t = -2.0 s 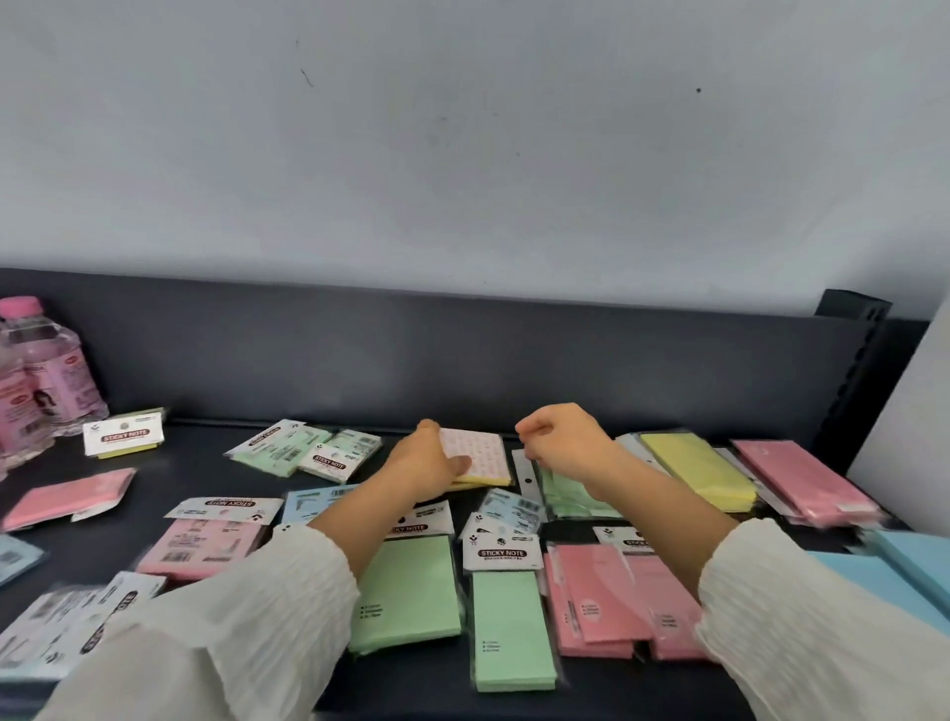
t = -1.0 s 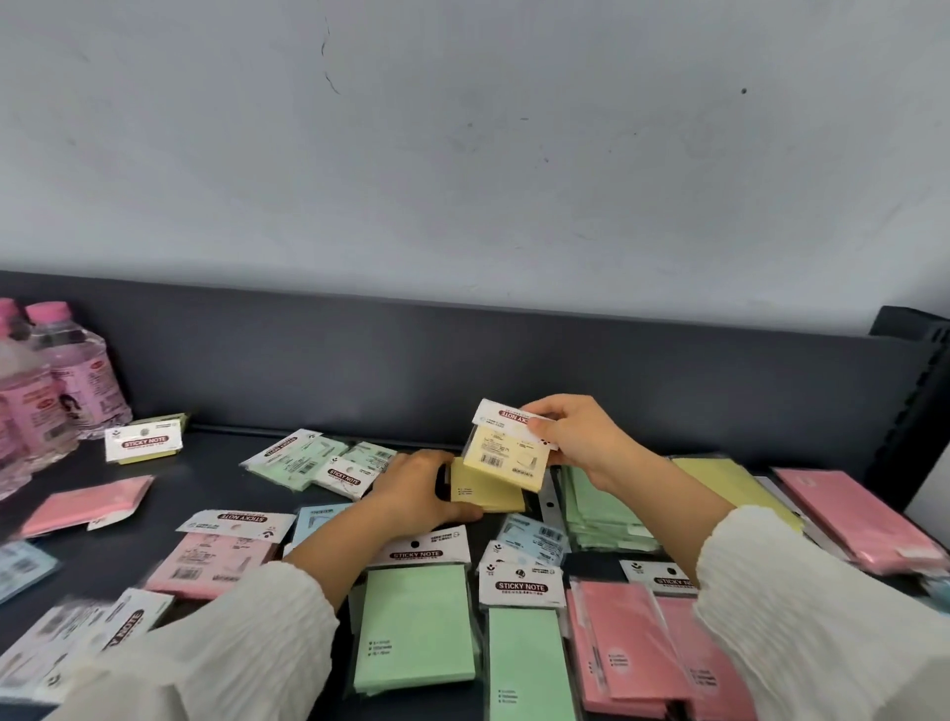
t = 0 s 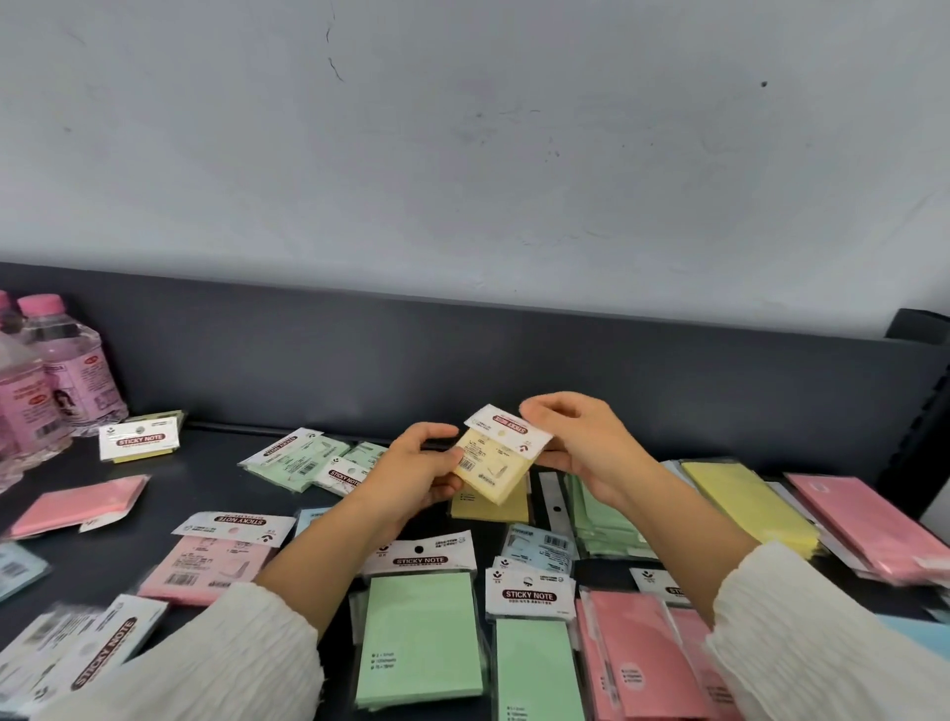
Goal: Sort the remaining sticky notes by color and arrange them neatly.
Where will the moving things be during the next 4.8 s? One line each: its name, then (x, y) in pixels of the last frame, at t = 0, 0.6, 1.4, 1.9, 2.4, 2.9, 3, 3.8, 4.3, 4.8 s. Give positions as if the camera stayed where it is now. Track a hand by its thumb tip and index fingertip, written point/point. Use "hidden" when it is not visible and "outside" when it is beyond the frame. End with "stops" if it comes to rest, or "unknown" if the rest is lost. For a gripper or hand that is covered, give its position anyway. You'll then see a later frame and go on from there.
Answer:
yellow sticky note pack with patterned front: (497, 455) (481, 426) (490, 418) (480, 429) (480, 429) (490, 476) (491, 481) (495, 463) (498, 484) (489, 481)
left hand: (461, 452)/(464, 432) (474, 430)/(503, 425) (482, 457)/(475, 383) (469, 435)/(461, 389) (452, 415)/(460, 383) (446, 466)/(443, 437) (460, 487)/(468, 462) (489, 430)/(507, 413) (471, 482)/(468, 453) (337, 385)/(365, 380)
right hand: (520, 411)/(517, 406) (517, 396)/(500, 387) (515, 434)/(513, 416) (504, 450)/(503, 418) (507, 447)/(504, 423) (509, 465)/(514, 448) (510, 472)/(517, 465) (509, 442)/(488, 430) (531, 476)/(526, 437) (511, 470)/(522, 408)

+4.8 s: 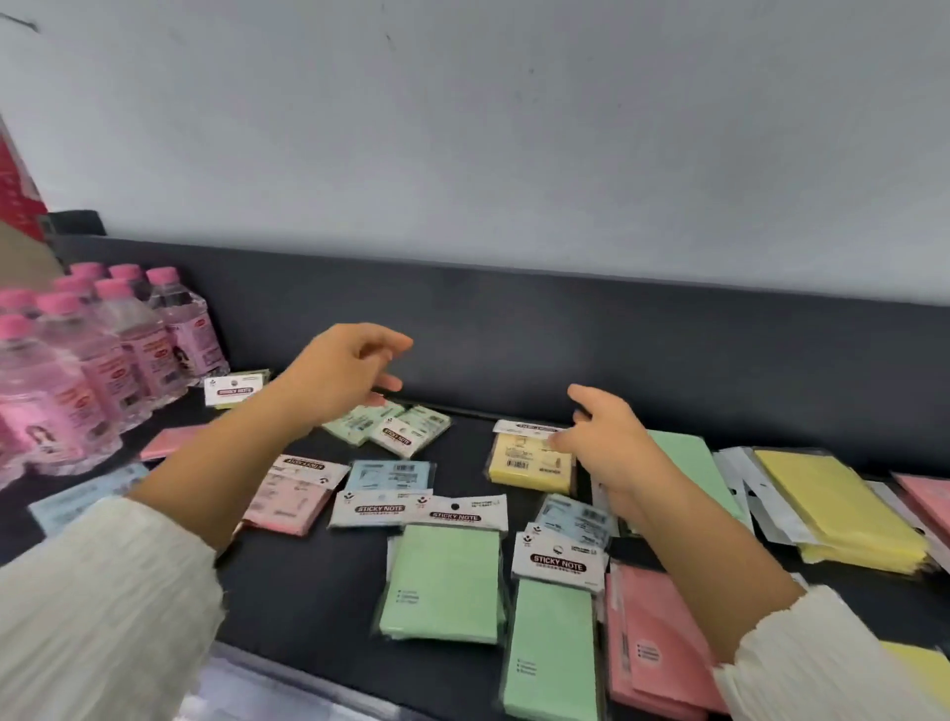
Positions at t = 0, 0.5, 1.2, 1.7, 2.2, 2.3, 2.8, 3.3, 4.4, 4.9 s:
square pink sticky note pack: (291, 494) (291, 494) (267, 441) (191, 383) (204, 373) (202, 378) (157, 387) (138, 531) outside (791, 531)
square blue sticky note pack: (384, 489) (384, 489) (384, 489) (384, 489) (361, 480) (347, 490) (293, 488) outside hidden outside
left hand: (384, 347)/(410, 344) (220, 474)/(245, 452) (64, 497)/(110, 467) (163, 379)/(187, 381) (194, 378)/(207, 366) (189, 398)/(215, 375) (160, 404)/(185, 361) (203, 522)/(185, 493) outside (745, 549)/(755, 470)
right hand: (550, 440)/(569, 380) (426, 462)/(408, 422) (251, 433)/(276, 466) (258, 391)/(250, 391) (332, 495)/(385, 477) (303, 518)/(366, 471) (278, 514)/(302, 495) outside unknown

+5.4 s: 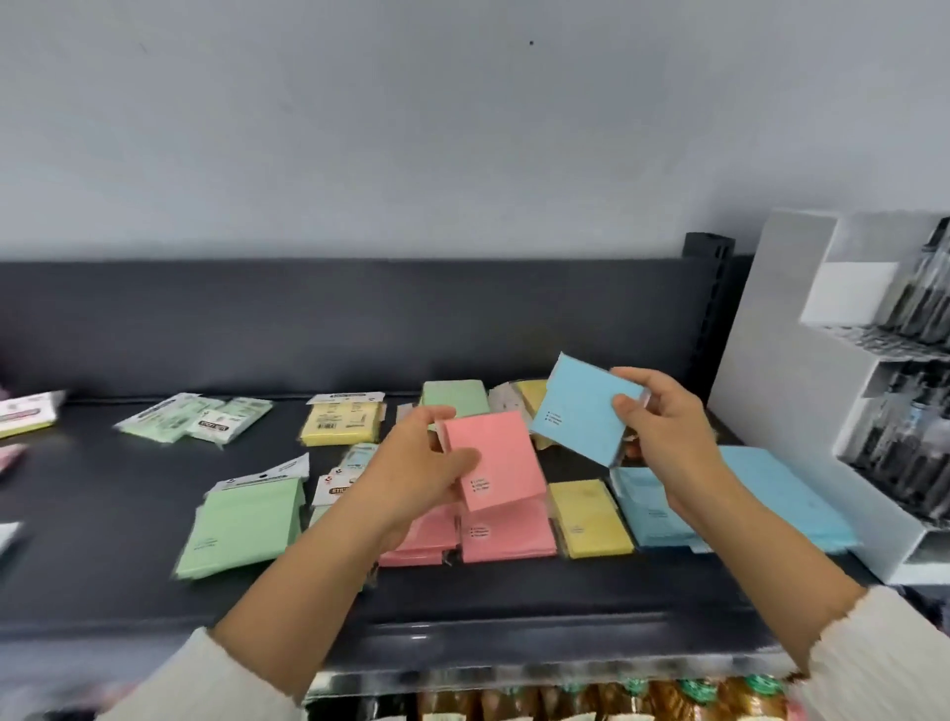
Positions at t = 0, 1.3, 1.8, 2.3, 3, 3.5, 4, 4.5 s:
square pink sticky note pack: (494, 459) (503, 502) stops
square blue sticky note pack: (588, 409) (670, 479) (673, 496) stops
green sticky note pack with patterned front: (168, 416) (168, 416) (168, 416) (168, 416) (168, 416) (148, 417) (135, 405) (49, 427)
left hand: (474, 453)/(457, 409) (688, 555)/(646, 452) (661, 483)/(607, 406) (264, 530)/(231, 489) outside outside outside/(0, 471) outside
right hand: (620, 390)/(612, 366) (673, 442)/(657, 429) (616, 431)/(591, 406) (310, 507)/(292, 435) outside (108, 453)/(161, 397) (115, 390)/(139, 408) (35, 395)/(6, 413)

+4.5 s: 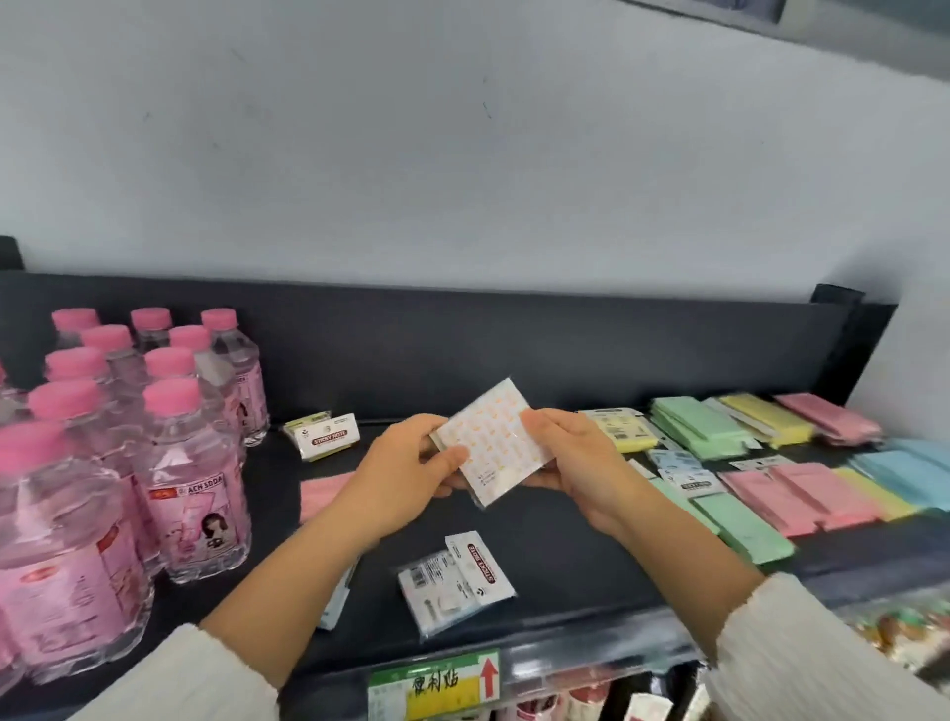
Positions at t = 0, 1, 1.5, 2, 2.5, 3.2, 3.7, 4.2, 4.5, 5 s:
green sticky note pack with patterned front: (493, 442) (683, 457) (816, 462) (930, 488) (864, 480) (757, 391) (679, 471) (719, 438) (686, 478) (675, 503)
left hand: (461, 446)/(466, 431) (688, 494)/(691, 415) (830, 512)/(826, 413) outside (905, 466)/(845, 429) (724, 401)/(718, 366) (641, 466)/(633, 452) (671, 420)/(691, 426) (640, 444)/(652, 451) (601, 431)/(599, 433)
right hand: (522, 412)/(500, 428) (694, 481)/(670, 474) (840, 485)/(813, 476) (907, 512)/(894, 505) (863, 488)/(845, 488) (781, 411)/(775, 404) (688, 467)/(691, 471) (708, 445)/(697, 427) (698, 444)/(687, 422) (678, 465)/(658, 444)

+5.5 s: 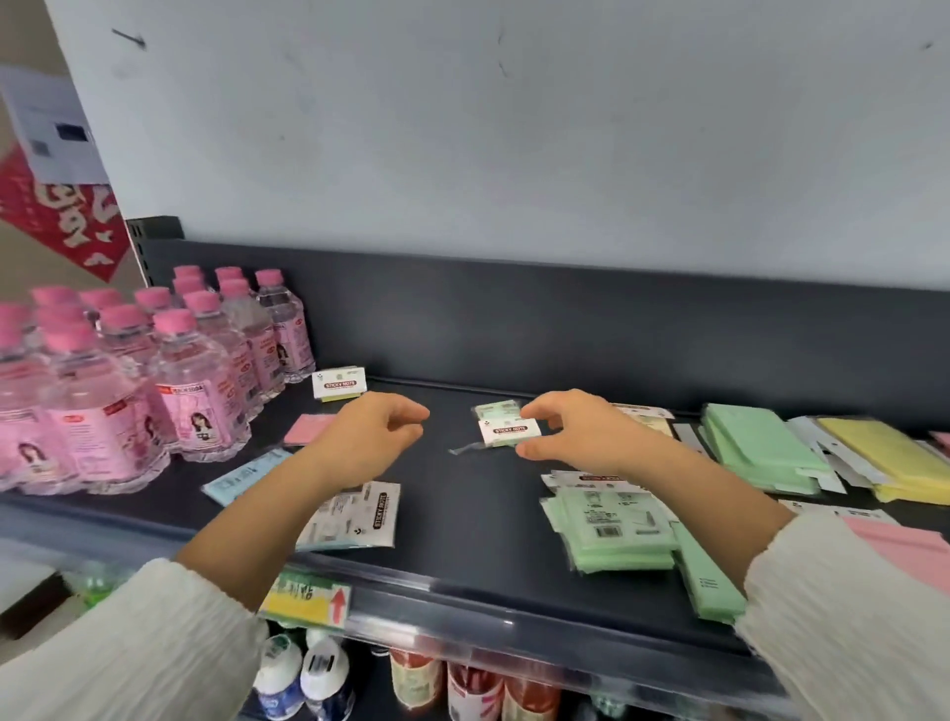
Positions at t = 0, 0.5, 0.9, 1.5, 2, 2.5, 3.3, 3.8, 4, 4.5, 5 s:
small green sticky note pack: (505, 422) (494, 414) (452, 402) (563, 471) (779, 672) outside (715, 542) (703, 544) (727, 550) (732, 556) (726, 530)
small blue sticky note pack: (685, 479) (685, 479) (685, 479) (685, 479) (685, 479) (685, 479) (685, 479) (685, 479) (674, 475) (717, 438) (766, 411)
left hand: (418, 428)/(428, 412) (342, 535)/(367, 491) (399, 401)/(408, 351) (544, 479)/(545, 426) (751, 718)/(744, 604) outside/(849, 613) (661, 575)/(652, 471) (705, 544)/(681, 459) (730, 607)/(721, 536) (741, 618)/(729, 542) (767, 531)/(727, 484)
right hand: (516, 445)/(517, 406) (480, 431)/(515, 404) (436, 432)/(473, 364) (563, 518)/(603, 494) outside/(779, 652) outside (717, 522)/(718, 486) (669, 484)/(683, 471) (663, 488)/(686, 463) (728, 418)/(717, 422) (798, 417)/(792, 398)

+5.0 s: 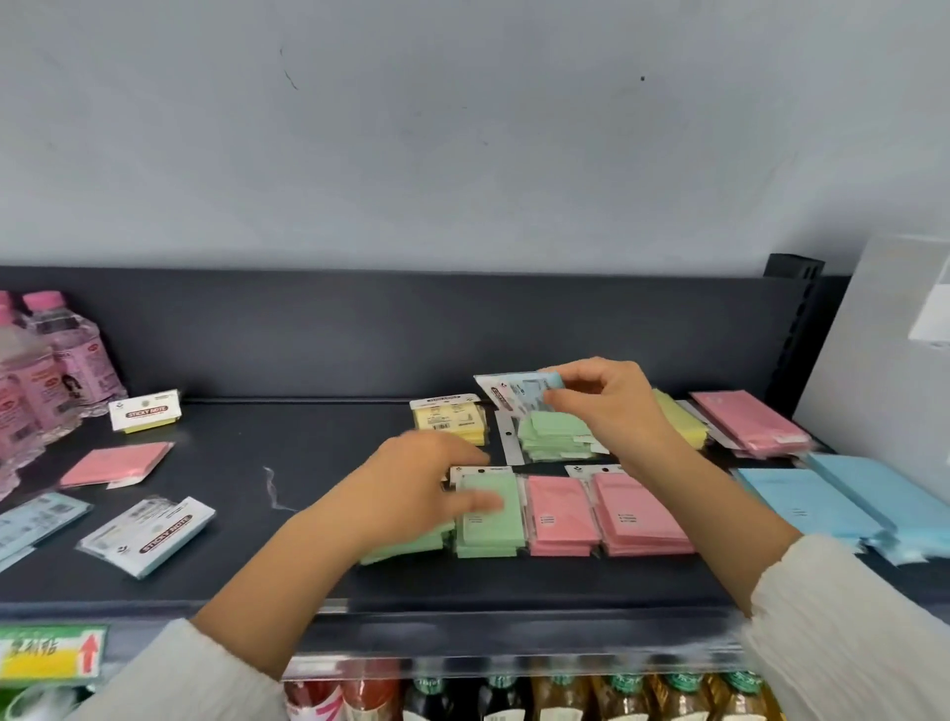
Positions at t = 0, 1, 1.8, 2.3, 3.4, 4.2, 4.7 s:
small blue sticky note pack: (520, 391) (724, 442) (582, 344) (387, 351) (404, 440) stops
left hand: (506, 496)/(495, 460) (684, 422)/(696, 403) (429, 370)/(437, 358) (383, 361)/(386, 348) (389, 421)/(375, 410) outside (8, 552)/(30, 518)
right hand: (546, 394)/(536, 377) (759, 461)/(759, 436) (611, 362)/(611, 345) (423, 363)/(413, 353) (438, 447)/(428, 406) (83, 496)/(92, 443) (31, 546)/(43, 489)

